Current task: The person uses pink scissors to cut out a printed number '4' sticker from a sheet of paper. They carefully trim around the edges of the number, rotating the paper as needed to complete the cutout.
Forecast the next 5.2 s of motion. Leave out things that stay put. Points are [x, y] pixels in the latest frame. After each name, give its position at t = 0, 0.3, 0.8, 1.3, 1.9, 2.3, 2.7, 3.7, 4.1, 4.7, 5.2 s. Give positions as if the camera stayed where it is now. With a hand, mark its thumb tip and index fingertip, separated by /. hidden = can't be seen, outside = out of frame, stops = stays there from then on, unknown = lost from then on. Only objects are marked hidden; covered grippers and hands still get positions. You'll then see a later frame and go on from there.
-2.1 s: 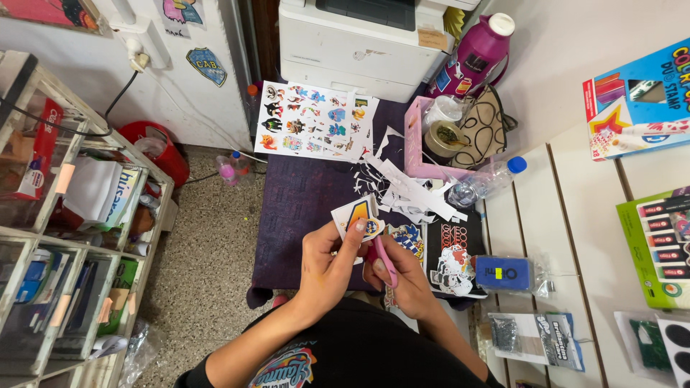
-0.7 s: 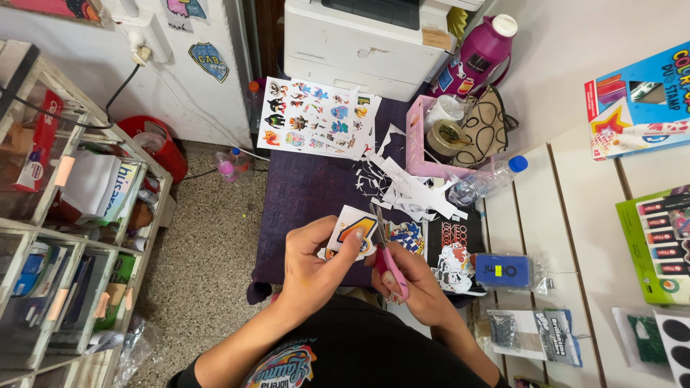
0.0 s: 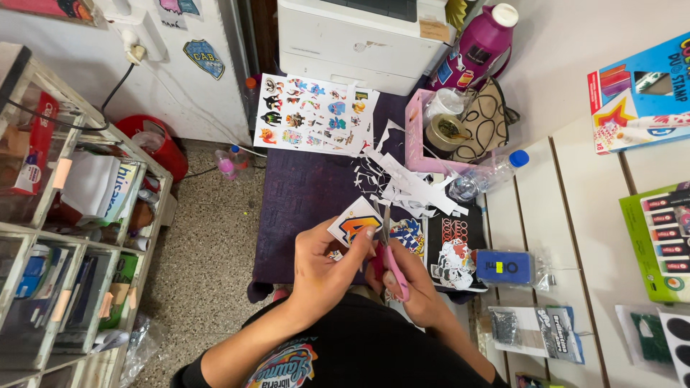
orange number 4 sticker: [358, 225] [357, 223] [356, 216] [361, 220] [361, 224] [362, 227] [364, 229] [366, 236] [367, 234] [374, 234] [384, 231]
left hand: [368, 229]/[368, 252] [368, 228]/[366, 243] [366, 221]/[372, 218] [369, 225]/[374, 229] [365, 230]/[334, 251] [366, 232]/[342, 252] [371, 234]/[345, 255] [365, 222]/[339, 245] [363, 221]/[367, 237] [369, 220]/[368, 244] [377, 219]/[359, 251]

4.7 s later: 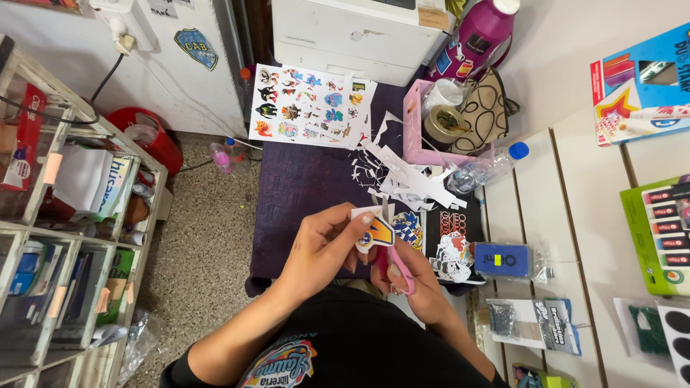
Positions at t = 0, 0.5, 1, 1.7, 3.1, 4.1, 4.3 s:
orange number 4 sticker: [373, 231] [383, 227] [374, 225] [366, 231] [358, 212] [370, 214] [367, 215]
right hand: [387, 268]/[367, 252] [387, 259]/[372, 255] [390, 263]/[377, 260] [392, 266]/[385, 271] [383, 270]/[373, 263] [385, 262]/[366, 251] [385, 264]/[374, 263]

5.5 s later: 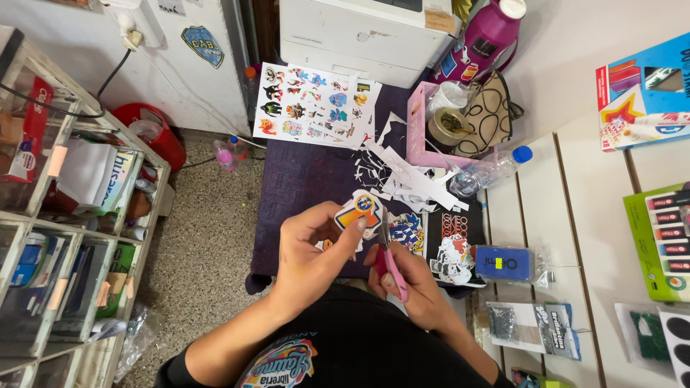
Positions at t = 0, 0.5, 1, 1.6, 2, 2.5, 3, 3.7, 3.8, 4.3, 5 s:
pink scissors: [388, 254] [395, 251] [391, 259] [394, 254] [399, 251] [400, 244] [415, 235] [420, 228] [422, 226] [418, 192] [431, 202]
orange number 4 sticker: [360, 213] [371, 224] [360, 228] [368, 225] [375, 223] [385, 221] [399, 209] [404, 195] [405, 193] [401, 161] [393, 201]
left hand: [362, 221]/[360, 232] [379, 229]/[371, 253] [367, 233]/[359, 247] [377, 231]/[352, 248] [383, 228]/[368, 244] [392, 227]/[375, 251] [405, 213]/[384, 239] [408, 203]/[391, 221] [408, 200]/[392, 216] [388, 168]/[390, 169] [378, 207]/[379, 209]
right hand: [383, 276]/[370, 270] [391, 275]/[369, 243] [392, 283]/[378, 269] [392, 280]/[379, 271] [399, 273]/[382, 268] [395, 264]/[386, 266] [416, 255]/[398, 252] [418, 246]/[407, 246] [420, 242]/[408, 242] [415, 203]/[401, 201] [412, 205]/[419, 195]

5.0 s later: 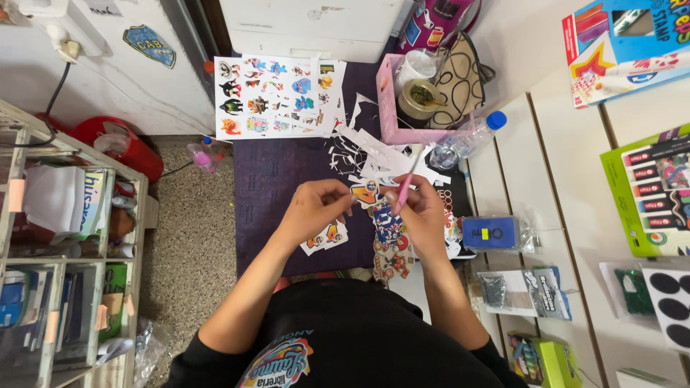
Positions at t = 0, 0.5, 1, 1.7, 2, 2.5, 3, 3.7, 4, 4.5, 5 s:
pink scissors: [405, 186] [423, 213] [430, 228] [442, 220] [417, 211] [377, 203] [407, 201] [376, 242] stops
orange number 4 sticker: [364, 193] [388, 226] [388, 226] [388, 226] [388, 226] [388, 226] [388, 226] hidden hidden hidden hidden
orange number 4 sticker: [313, 242] [313, 242] [313, 242] [313, 242] [313, 242] [338, 206] [336, 202] [345, 223] [344, 225] [346, 235] [345, 232]
small white paper scrap: hidden [330, 190] [340, 174] hidden hidden hidden hidden hidden hidden hidden hidden
left hand: [351, 200]/[353, 202] [330, 200]/[318, 193] [343, 185]/[342, 182] [314, 258]/[292, 229] [308, 249]/[292, 232] [326, 227]/[315, 195] [344, 209]/[343, 204] [355, 225]/[360, 216] [351, 228]/[356, 224] [355, 236]/[365, 226] [353, 231]/[360, 231]
right hand: [386, 193]/[392, 181] [402, 217]/[416, 207] [414, 231]/[425, 226] [424, 219]/[435, 219] [400, 213]/[413, 207] [351, 214]/[366, 194] [389, 218]/[385, 199] [368, 259]/[371, 262] [375, 271]/[363, 257] [371, 272]/[373, 271] [371, 266]/[375, 271]

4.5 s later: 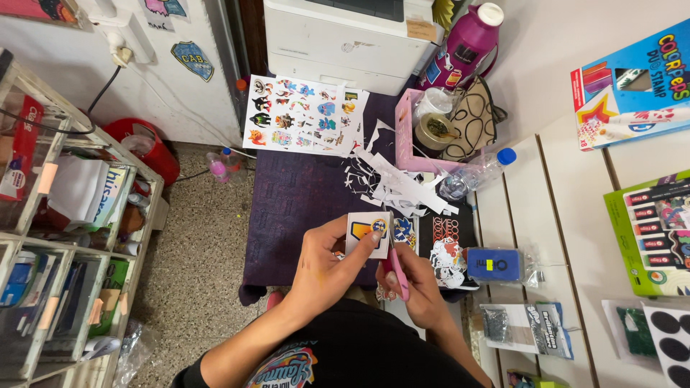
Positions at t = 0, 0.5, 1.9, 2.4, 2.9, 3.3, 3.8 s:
orange number 4 sticker: [367, 234] [366, 230] [364, 225] [368, 207] [369, 213] [378, 210] [381, 217]
left hand: [375, 234]/[385, 227] [375, 229]/[380, 231] [370, 234]/[367, 224] [385, 233]/[385, 225] [383, 233]/[382, 245] [372, 230]/[372, 241] [372, 236]/[366, 248]
right hand: [385, 273]/[386, 276] [385, 268]/[387, 275] [395, 275]/[386, 269] [389, 269]/[389, 272] [389, 276]/[377, 267] [385, 279]/[377, 274] [390, 287]/[382, 272]

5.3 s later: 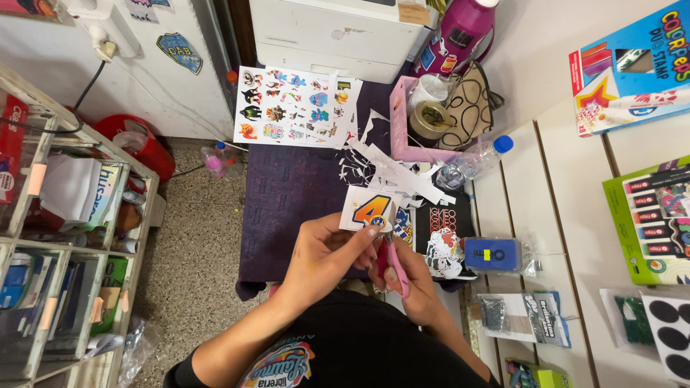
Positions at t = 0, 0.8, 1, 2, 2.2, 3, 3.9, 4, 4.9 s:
pink scissors: [390, 251] [387, 251] [387, 252] [399, 253] [399, 254] [395, 250] [393, 258] [391, 259] [384, 266]
orange number 4 sticker: [369, 210] [366, 211] [368, 218] [377, 227] [378, 228] [371, 227] [360, 235] [355, 233] [348, 237]
left hand: [373, 232]/[377, 232] [358, 224]/[356, 238] [361, 224]/[350, 251] [386, 250]/[383, 280] [386, 250]/[383, 281] [377, 247]/[373, 271] [355, 245]/[367, 240] [349, 241]/[358, 242] [355, 243]/[354, 267]
right hand: [386, 271]/[374, 266] [384, 270]/[376, 265] [386, 274]/[373, 265] [397, 274]/[383, 274] [395, 273]/[378, 261] [390, 268]/[386, 272] [391, 283]/[377, 274] [388, 285]/[378, 278] [378, 287]/[371, 277]

